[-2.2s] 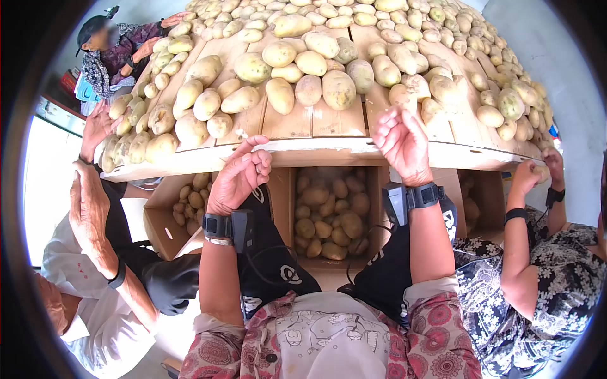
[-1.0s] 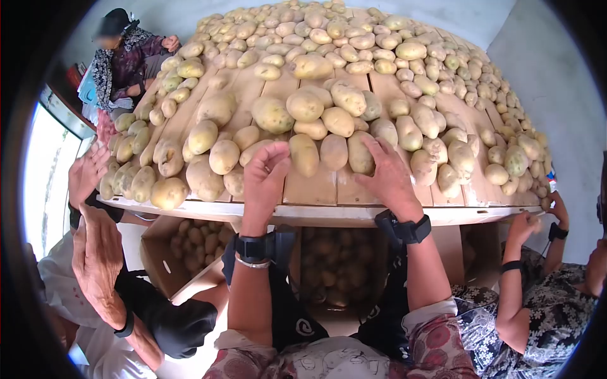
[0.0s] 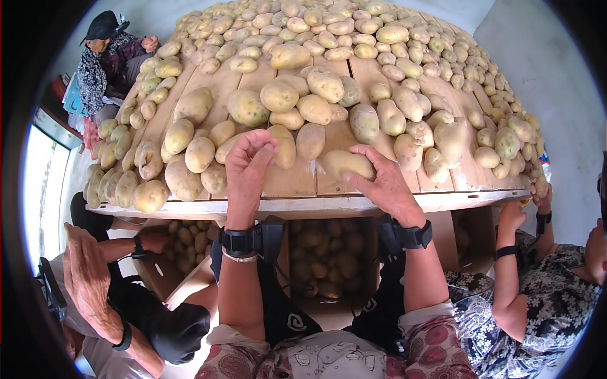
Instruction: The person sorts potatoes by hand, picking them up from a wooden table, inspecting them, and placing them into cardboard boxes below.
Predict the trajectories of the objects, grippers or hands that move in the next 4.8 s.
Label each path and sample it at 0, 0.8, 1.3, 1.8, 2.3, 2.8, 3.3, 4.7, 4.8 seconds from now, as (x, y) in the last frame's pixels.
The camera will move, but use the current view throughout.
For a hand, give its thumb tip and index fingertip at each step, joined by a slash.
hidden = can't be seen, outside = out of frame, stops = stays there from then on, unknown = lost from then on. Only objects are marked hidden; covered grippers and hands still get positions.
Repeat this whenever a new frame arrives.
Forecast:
large pale oblong potato: (348, 165) (346, 184) (346, 174) (363, 204) (326, 286) stops
pinkish oval potato: (310, 141) (310, 141) (310, 141) (310, 141) (310, 141) (310, 141) (310, 141) (321, 161) (324, 157)
left hand: (268, 145)/(270, 132) (265, 145)/(267, 134) (263, 145)/(266, 135) (248, 148)/(251, 138) (238, 168)/(241, 157) (240, 161)/(241, 162) (238, 164)/(234, 155) (302, 180)/(297, 145) (313, 198)/(316, 162)
right hand: (349, 176)/(355, 155) (345, 195)/(357, 176) (342, 192)/(346, 155) (366, 205)/(335, 193) (322, 270)/(319, 263) (335, 231)/(335, 236) (312, 160)/(320, 132) (305, 99)/(332, 83) (308, 97)/(337, 85)

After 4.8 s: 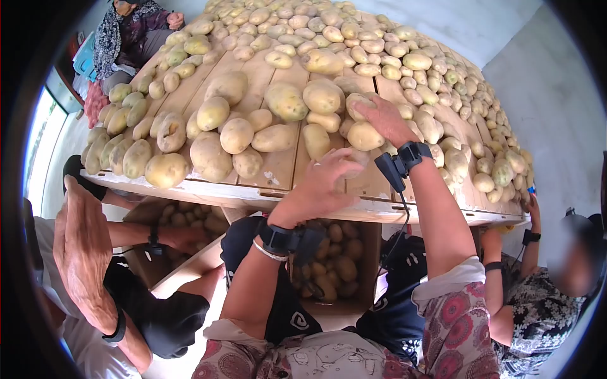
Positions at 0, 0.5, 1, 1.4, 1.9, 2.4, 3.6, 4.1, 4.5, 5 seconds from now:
pinkish oval potato: (354, 162) (354, 157) (348, 153) stops
smooth yellow oval potato: (365, 135) (365, 135) (377, 174) (373, 178) (412, 197) (405, 214) (407, 209) (407, 224) (414, 221) (406, 231)
large potato with brown patches: (360, 105) (384, 138) (371, 134) stops
left hand: (351, 195)/(359, 163) (364, 210)/(370, 184) (365, 201)/(361, 169) (356, 202)/(362, 170) (346, 186)/(351, 164) (300, 212)/(309, 191) (331, 219)/(337, 192) (330, 219)/(335, 193) (323, 217)/(329, 192) (316, 214)/(325, 191)
right hand: (354, 105)/(374, 100) (388, 150)/(400, 148) (384, 176)/(384, 163) (362, 187)/(371, 162) (417, 171)/(404, 175) (421, 192)/(404, 189) (426, 180)/(406, 183) (421, 192)/(403, 204) (425, 195)/(416, 202) (418, 203)/(410, 208)

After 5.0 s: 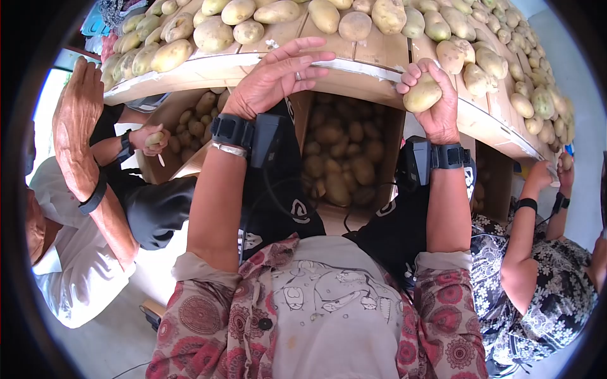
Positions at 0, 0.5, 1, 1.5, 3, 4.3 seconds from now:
pinkish oval potato: (355, 26) (355, 26) (355, 26) (355, 26) (387, 55) (393, 57)
smooth yellow oval potato: (422, 94) (376, 137) hidden hidden hidden hidden
right hand: (435, 63)/(426, 69) (360, 114)/(363, 124) (425, 64)/(410, 73) (499, 80)/(487, 78) (412, 38)/(386, 33) (428, 44)/(397, 42)

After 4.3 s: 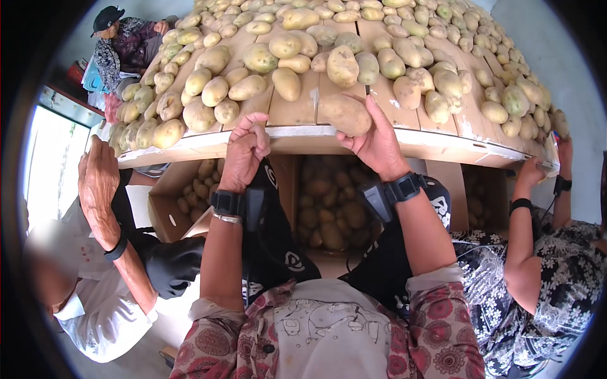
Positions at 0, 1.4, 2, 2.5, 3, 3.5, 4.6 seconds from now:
pinkish oval potato: (345, 115) (315, 209) hidden hidden hidden hidden hidden
large potato with brown patches: (342, 66) (342, 66) (342, 66) (342, 66) (346, 66) (342, 70) (346, 95)
right hand: (370, 95)/(345, 101) (373, 108)/(346, 106) (404, 93)/(386, 86) (395, 92)/(392, 98) (344, 73)/(355, 52) (331, 83)/(340, 54) (343, 103)/(350, 78)

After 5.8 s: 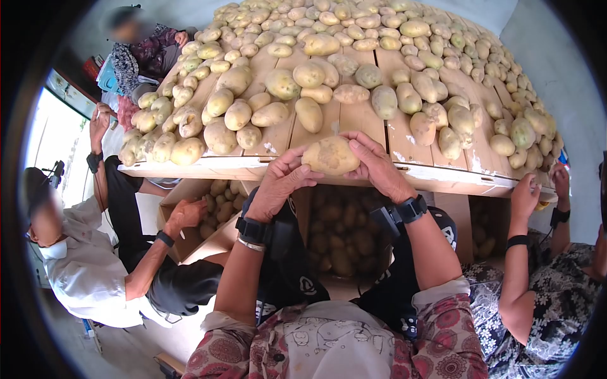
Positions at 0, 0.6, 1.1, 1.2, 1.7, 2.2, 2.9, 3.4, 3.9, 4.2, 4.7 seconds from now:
large potato with brown patches: (332, 155) (327, 158) (329, 160) (329, 161) (331, 163) (334, 168) (339, 205) (348, 235) hidden hidden hidden
left hand: (307, 165)/(313, 146) (305, 167)/(308, 146) (307, 170)/(309, 153) (307, 170)/(310, 155) (306, 172)/(311, 155) (305, 173)/(311, 160) (324, 198)/(335, 178) (314, 173)/(323, 163) (290, 164)/(290, 161) (287, 159)/(289, 157) (289, 164)/(290, 161)
right hand: (355, 139)/(339, 140) (348, 146)/(337, 141) (349, 142)/(334, 146) (349, 142)/(334, 147) (348, 156)/(339, 147) (344, 162)/(339, 149) (407, 115)/(391, 114) (414, 113)/(397, 110) (378, 128)/(373, 123) (329, 119)/(330, 103) (294, 87)/(305, 61)

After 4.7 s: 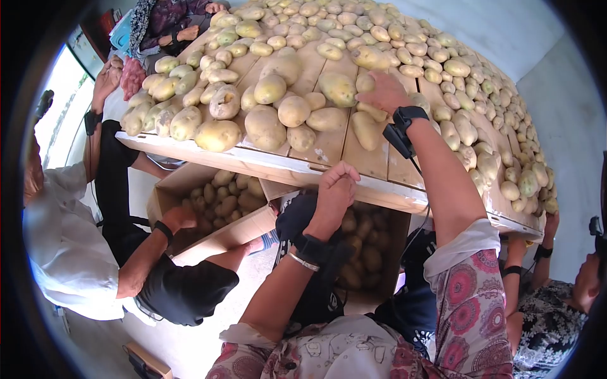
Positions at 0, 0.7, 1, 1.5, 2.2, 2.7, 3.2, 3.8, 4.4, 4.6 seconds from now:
plump yellow potato: (368, 85) (426, 166) (424, 173) (393, 183) (390, 179) (392, 179) (396, 179) (394, 175) (392, 193) (397, 216)
left hand: (350, 180)/(357, 178) (363, 191)/(379, 177) (383, 192)/(389, 181) (383, 187)/(385, 173) (380, 177)/(381, 160) (368, 172)/(378, 184) (374, 175)/(381, 172) (376, 180)/(377, 167) (383, 190)/(387, 179) (393, 227)/(397, 199)
right hand: (358, 99)/(370, 74) (440, 160)/(421, 154) (440, 156)/(415, 152) (438, 165)/(411, 156) (409, 188)/(401, 167) (414, 179)/(403, 166) (419, 179)/(407, 164) (416, 178)/(407, 163) (427, 180)/(412, 166) (462, 166)/(448, 150)

